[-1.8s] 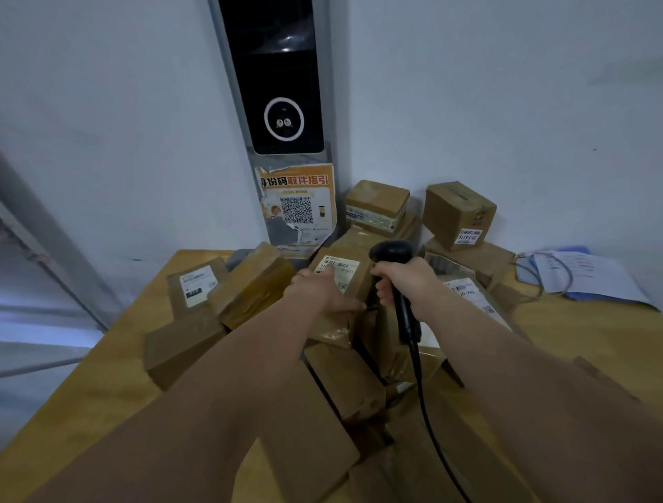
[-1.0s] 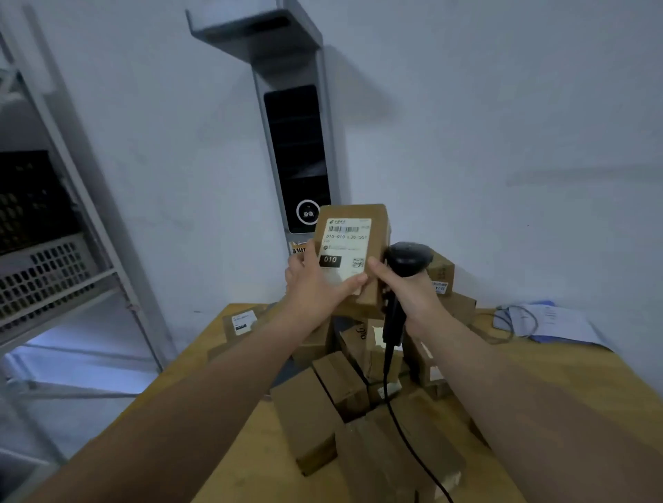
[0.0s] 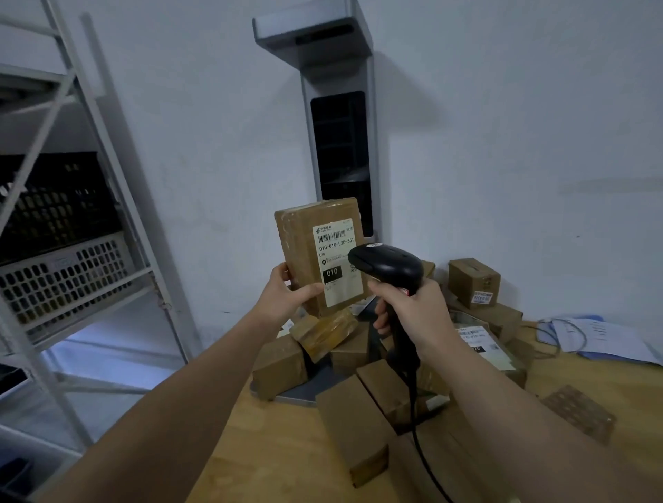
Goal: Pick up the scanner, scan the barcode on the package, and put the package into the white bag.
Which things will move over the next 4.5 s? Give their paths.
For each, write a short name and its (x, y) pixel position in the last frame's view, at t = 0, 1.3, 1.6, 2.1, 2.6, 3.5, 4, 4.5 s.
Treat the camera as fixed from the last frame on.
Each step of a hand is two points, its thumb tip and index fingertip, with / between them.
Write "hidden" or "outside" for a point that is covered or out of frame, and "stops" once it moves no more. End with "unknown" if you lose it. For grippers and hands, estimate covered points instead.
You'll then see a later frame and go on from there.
black corded barcode scanner: (394, 278) (339, 287) (325, 317) outside outside outside outside (452, 478)
cardboard box with 010 label: (323, 255) (267, 268) (248, 296) outside outside outside outside hidden
left hand: (323, 283)/(296, 262) (278, 288)/(254, 270) (266, 309)/(242, 295) outside outside outside outside outside/(369, 489)
right hand: (371, 284)/(373, 298) (319, 291)/(323, 304) (302, 325)/(308, 337) outside outside outside outside (441, 493)/(449, 492)

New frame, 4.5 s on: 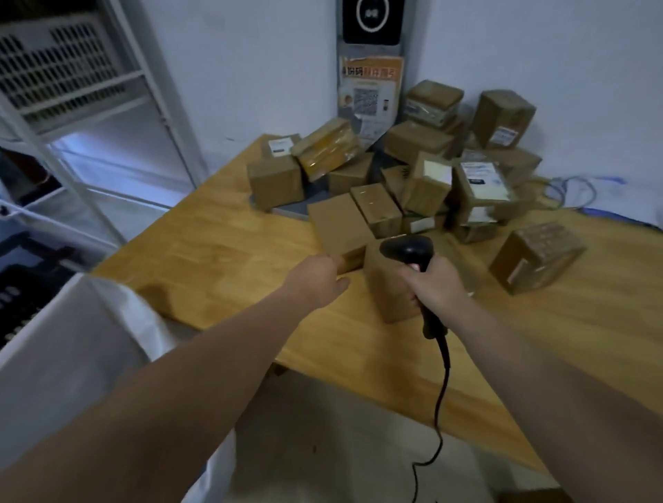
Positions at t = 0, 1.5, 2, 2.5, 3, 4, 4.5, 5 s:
black corded barcode scanner: (413, 259) (357, 213) (368, 196) (367, 201) (351, 183) (351, 189) (349, 198) (231, 294)
cardboard box with 102 label: (340, 229) (306, 197) (331, 176) (315, 200) (299, 195) (294, 198) (289, 211) (157, 321)
left hand: (348, 275)/(340, 263) (299, 208)/(286, 208) (311, 182)/(312, 185) (312, 219)/(293, 219) (299, 216)/(281, 215) (298, 219)/(281, 219) (292, 232)/(270, 233) (143, 348)/(120, 341)
right hand: (400, 267)/(408, 271) (336, 213)/(347, 212) (339, 203)/(356, 191) (343, 217)/(347, 215) (330, 193)/(332, 203) (336, 196)/(341, 213) (332, 204)/(336, 223) (210, 326)/(229, 329)

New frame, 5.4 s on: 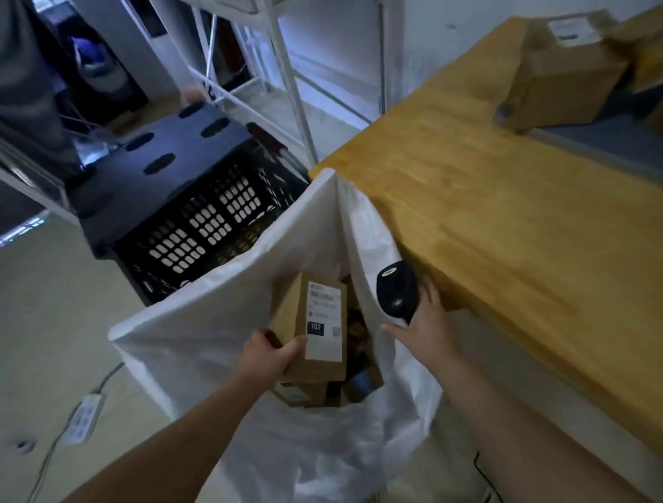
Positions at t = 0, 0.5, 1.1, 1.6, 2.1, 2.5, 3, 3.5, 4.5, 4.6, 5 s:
black corded barcode scanner: (399, 294) (433, 294) (441, 289) (581, 292) outside outside outside outside outside outside outside
cardboard box with 102 label: (310, 326) (328, 326) (360, 320) (410, 342) stops
left hand: (306, 337)/(279, 338) (333, 319)/(316, 334) (362, 309)/(342, 304) (489, 286)/(477, 267) outside outside outside outside outside outside outside
right hand: (379, 323)/(416, 277) (428, 314)/(437, 298) (437, 308)/(445, 293) (579, 322)/(592, 297) outside outside outside outside outside outside outside

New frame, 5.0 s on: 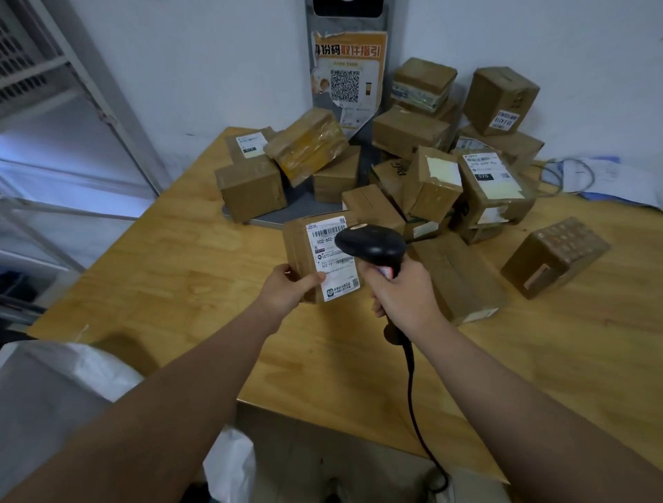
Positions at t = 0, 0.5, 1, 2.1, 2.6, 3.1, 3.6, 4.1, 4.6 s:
black corded barcode scanner: (377, 254) (376, 263) (373, 266) (189, 432) (209, 425) (231, 413) (431, 328) (508, 253) (454, 226)
cardboard box with large white label: (322, 258) (311, 257) (309, 260) outside outside outside stops
left hand: (324, 270)/(307, 265) (315, 271)/(292, 266) (313, 274)/(288, 270) outside outside (166, 449)/(149, 420) (354, 335)/(330, 308) (414, 264)/(384, 246) (407, 215)/(370, 195)
right hand: (362, 262)/(369, 278) (360, 271)/(362, 290) (357, 276)/(359, 289) (186, 461)/(197, 413) (211, 453)/(216, 413) (222, 442)/(243, 404) (411, 345)/(426, 320) (490, 266)/(500, 252) (441, 237)/(450, 225)

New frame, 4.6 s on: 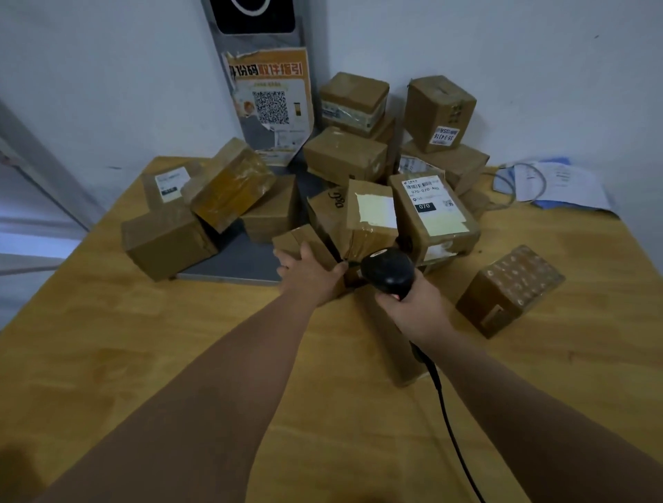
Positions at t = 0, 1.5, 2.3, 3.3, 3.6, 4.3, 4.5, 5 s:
black corded barcode scanner: (392, 278) (341, 307) (281, 329) (279, 346) (220, 396) outside outside outside
narrow cardboard box with white label: (308, 257) (270, 298) (218, 341) (202, 359) (148, 421) outside outside outside
left hand: (343, 261)/(302, 240) (196, 322)/(178, 310) (198, 337)/(164, 302) (193, 345)/(158, 310) (143, 409)/(90, 386) outside outside outside
right hand: (378, 293)/(388, 276) (297, 312)/(304, 292) (265, 350)/(280, 371) (260, 371)/(276, 392) (203, 435)/(218, 444) outside outside outside

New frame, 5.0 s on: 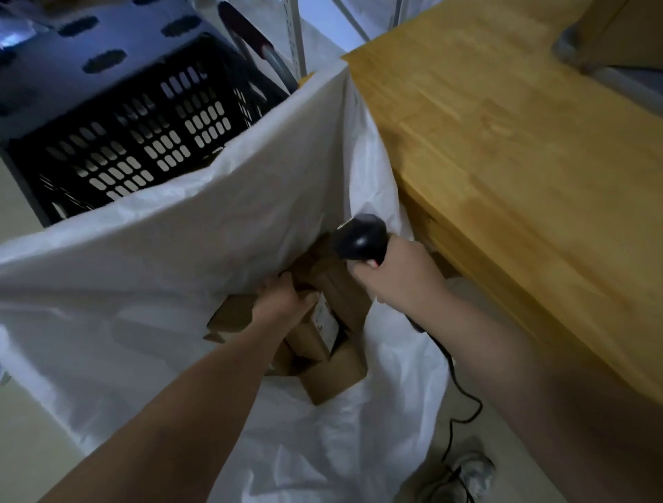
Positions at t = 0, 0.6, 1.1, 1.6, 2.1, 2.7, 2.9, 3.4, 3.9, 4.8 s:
black corded barcode scanner: (364, 243) (611, 195) outside outside outside hidden hidden hidden outside outside
narrow cardboard box with white label: (310, 326) (329, 357) hidden hidden hidden hidden hidden hidden hidden hidden
left hand: (317, 292)/(288, 276) (485, 171)/(463, 147) outside outside outside unknown
right hand: (354, 261)/(369, 266) (578, 226)/(609, 232) outside outside outside unknown

